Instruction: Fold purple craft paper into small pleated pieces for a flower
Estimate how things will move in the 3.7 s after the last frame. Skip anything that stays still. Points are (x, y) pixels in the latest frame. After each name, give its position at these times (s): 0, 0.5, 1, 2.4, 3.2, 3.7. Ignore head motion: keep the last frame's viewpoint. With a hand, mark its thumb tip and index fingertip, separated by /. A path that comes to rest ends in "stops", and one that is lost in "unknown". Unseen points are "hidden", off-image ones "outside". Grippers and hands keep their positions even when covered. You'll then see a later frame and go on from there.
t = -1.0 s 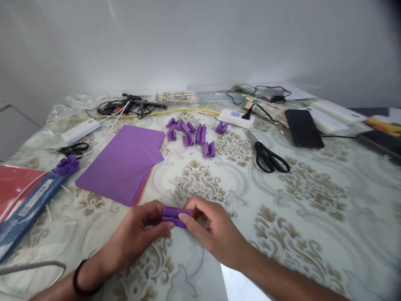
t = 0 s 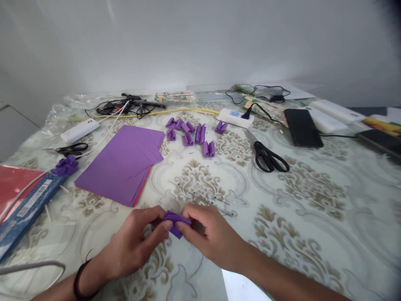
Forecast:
left hand: (173, 222)/(165, 237) (171, 219)/(167, 232) (169, 216)/(166, 227) (173, 223)/(171, 232) (170, 225)/(167, 230) (166, 228)/(165, 231)

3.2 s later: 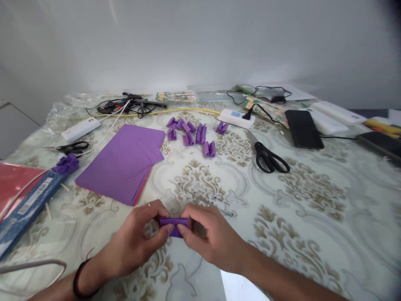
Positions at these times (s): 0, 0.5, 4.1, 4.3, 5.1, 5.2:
left hand: (170, 224)/(167, 230) (167, 227)/(165, 230) (166, 225)/(166, 229) (169, 229)/(168, 232) (173, 229)/(171, 240) (173, 229)/(171, 242)

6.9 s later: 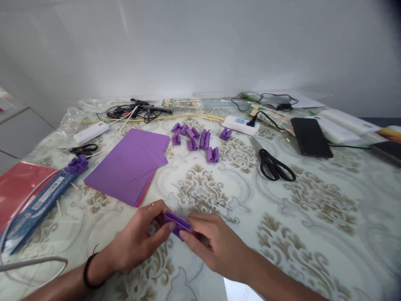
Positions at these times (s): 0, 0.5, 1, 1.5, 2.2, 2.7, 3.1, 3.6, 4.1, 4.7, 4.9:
left hand: (172, 222)/(169, 228) (174, 222)/(170, 231) (174, 224)/(168, 234) (176, 227)/(174, 236) (176, 228)/(168, 242) (176, 230)/(171, 242) stops
right hand: (181, 231)/(200, 247) (179, 231)/(199, 245) (181, 227)/(195, 249) (177, 235)/(180, 251) (176, 234)/(181, 250) (178, 235)/(180, 250) (179, 235)/(183, 250) (180, 235)/(190, 252) stops

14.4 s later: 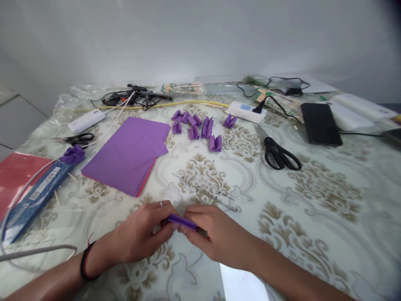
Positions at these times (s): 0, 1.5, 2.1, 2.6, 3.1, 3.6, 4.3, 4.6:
small folded purple paper piece: (182, 222) (182, 221) (182, 221) (182, 221) (181, 220) (181, 216) (249, 154) (249, 154)
left hand: (174, 221)/(174, 231) (174, 222)/(174, 232) (174, 221)/(175, 231) (175, 220)/(172, 232) (174, 219)/(170, 233) (173, 211)/(166, 226) (134, 164)/(132, 151) (133, 164)/(133, 156)
right hand: (181, 226)/(186, 238) (181, 227)/(186, 238) (182, 227)/(188, 238) (178, 223)/(184, 238) (177, 223)/(182, 239) (178, 222)/(187, 239) (195, 191)/(194, 204) (184, 211)/(188, 224)

